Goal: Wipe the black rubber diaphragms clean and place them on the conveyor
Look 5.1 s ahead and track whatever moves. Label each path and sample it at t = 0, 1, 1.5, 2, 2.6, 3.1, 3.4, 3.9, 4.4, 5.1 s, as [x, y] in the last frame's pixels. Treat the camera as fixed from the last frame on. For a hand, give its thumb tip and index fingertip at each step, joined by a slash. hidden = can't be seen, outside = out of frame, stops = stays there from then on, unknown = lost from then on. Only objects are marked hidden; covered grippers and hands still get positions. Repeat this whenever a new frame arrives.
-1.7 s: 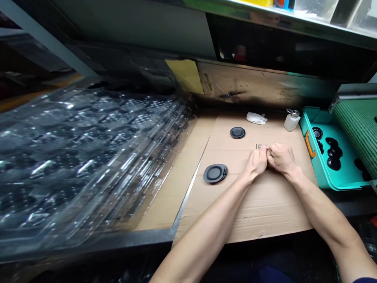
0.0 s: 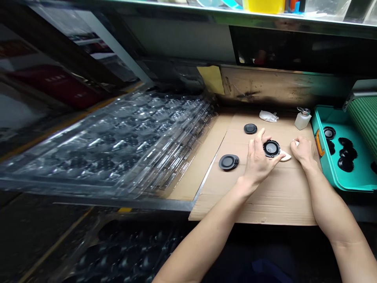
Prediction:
black rubber diaphragm: [272, 148] [248, 129] stops
black rubber diaphragm: hidden outside outside [344, 116] [263, 140] [263, 144] [269, 142] [268, 143] stops
cream half-round sponge: [285, 156] [285, 156] [285, 156] [285, 156] [277, 144] [265, 141] [264, 145] [283, 135] [272, 142] [270, 142]
left hand: [287, 156]/[268, 130] [250, 121]/[247, 127] [350, 107]/[339, 104] [359, 109]/[343, 111] [256, 131]/[264, 132] [262, 135]/[271, 133] stops
right hand: [295, 142]/[294, 142] [293, 145]/[292, 145] [291, 146]/[290, 144] [292, 145]/[290, 144] [276, 149]/[276, 143] [264, 146]/[264, 140] [265, 146]/[265, 140] [279, 137]/[287, 127] [270, 141]/[272, 138] [271, 141]/[275, 137]

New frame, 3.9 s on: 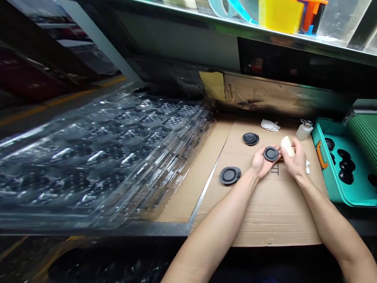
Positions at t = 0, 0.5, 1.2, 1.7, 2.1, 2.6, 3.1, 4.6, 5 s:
cream half-round sponge: [287, 146] [276, 153] [273, 153] [277, 151] [272, 156] [272, 155] [278, 162] [283, 149] [279, 159]
left hand: [265, 145]/[275, 145] [268, 145]/[279, 144] [267, 147]/[277, 144] [265, 147]/[276, 144] [267, 147]/[277, 144] [268, 147]/[278, 145] [264, 145]/[274, 144] [265, 147]/[274, 146] [259, 145]/[266, 139]
right hand: [282, 148]/[290, 138] [274, 153]/[275, 149] [274, 152]/[278, 147] [276, 152]/[281, 149] [272, 153]/[280, 146] [273, 152]/[281, 145] [277, 156]/[278, 156] [284, 149]/[285, 146] [282, 155]/[282, 155]

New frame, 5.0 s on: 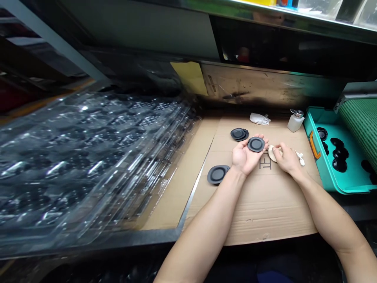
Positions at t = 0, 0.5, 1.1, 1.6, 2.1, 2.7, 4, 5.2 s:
black rubber diaphragm: [256, 145] [257, 143] [257, 144] [261, 146] [256, 146] [253, 145] [265, 158] [271, 163]
cream half-round sponge: [272, 153] [275, 158] [270, 152] [273, 154] [277, 150] [270, 165] stops
small tool wrapped in white cloth: [301, 159] [289, 146] [302, 159] [302, 159] [295, 154] [287, 148] [270, 153] [273, 157]
left hand: [248, 139]/[256, 132] [248, 134]/[261, 133] [250, 136]/[262, 134] [255, 138]/[267, 137] [248, 139]/[256, 137] [246, 137]/[257, 136] [262, 144]/[270, 154] [269, 148]/[273, 165]
right hand: [274, 148]/[275, 149] [287, 143]/[288, 145] [269, 150]/[270, 148] [272, 149]/[272, 150] [278, 143]/[278, 145] [287, 149]/[286, 150] [270, 154]/[271, 158] [275, 155]/[276, 159]

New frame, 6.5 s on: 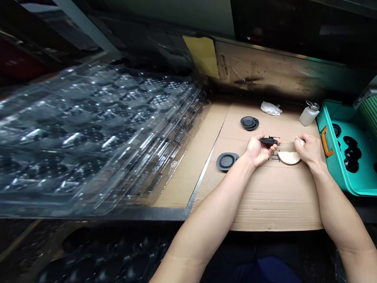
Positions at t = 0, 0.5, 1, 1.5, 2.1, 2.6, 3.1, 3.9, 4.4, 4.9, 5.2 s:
black rubber diaphragm: [269, 141] [270, 134] [275, 136] [273, 137] [269, 140] [271, 146] [224, 163] hidden hidden hidden hidden
cream half-round sponge: [289, 158] [289, 158] [289, 158] [289, 158] [284, 157] [290, 150] [290, 151] stops
small tool wrapped in white cloth: [301, 141] [303, 142] [305, 141] [307, 141] [311, 149] stops
orange-handled screwdriver: hidden hidden hidden hidden hidden hidden hidden outside outside outside [276, 270]
left hand: [265, 135]/[278, 136] [262, 126]/[275, 129] [286, 141]/[273, 123] [281, 144]/[270, 123] [269, 134]/[268, 134] [275, 154]/[270, 140] [222, 172]/[232, 150] unknown
right hand: [297, 139]/[297, 143] [299, 140]/[298, 142] [300, 140]/[299, 140] [304, 139]/[303, 140] [282, 158]/[281, 148] [281, 153]/[283, 143] [281, 153]/[283, 144] outside/[371, 251] outside outside [281, 273]/[288, 275]

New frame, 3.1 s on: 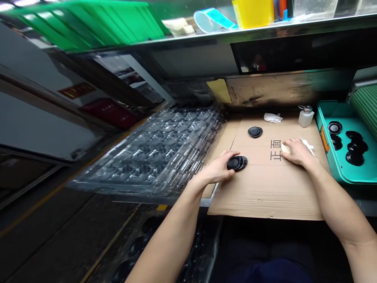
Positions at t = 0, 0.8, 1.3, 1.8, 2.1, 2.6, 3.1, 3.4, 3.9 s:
orange-handled screwdriver: hidden outside outside outside [283, 259] [288, 252] [286, 254] [288, 255] [291, 274]
right hand: [282, 152]/[283, 145] [376, 250]/[367, 236] outside outside [290, 266]/[299, 271] [294, 259]/[303, 264] [292, 261]/[301, 268] [293, 265]/[301, 272] outside

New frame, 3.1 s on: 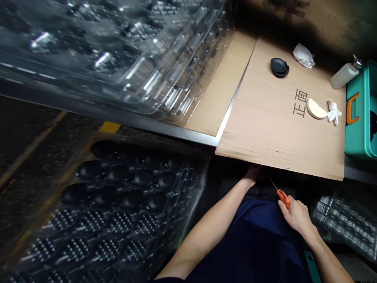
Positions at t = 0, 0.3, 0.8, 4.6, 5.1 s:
cream half-round sponge: [316, 110] [316, 110] [316, 110] [311, 112] [314, 101]
orange-handled screwdriver: [282, 196] [285, 197] [285, 207] [372, 196] [372, 196]
left hand: [267, 164]/[266, 163] [272, 177]/[271, 171] [265, 175]/[265, 170] unknown
right hand: [282, 200]/[285, 204] [283, 203]/[286, 207] [282, 215]/[285, 216] [313, 126]/[314, 115] unknown

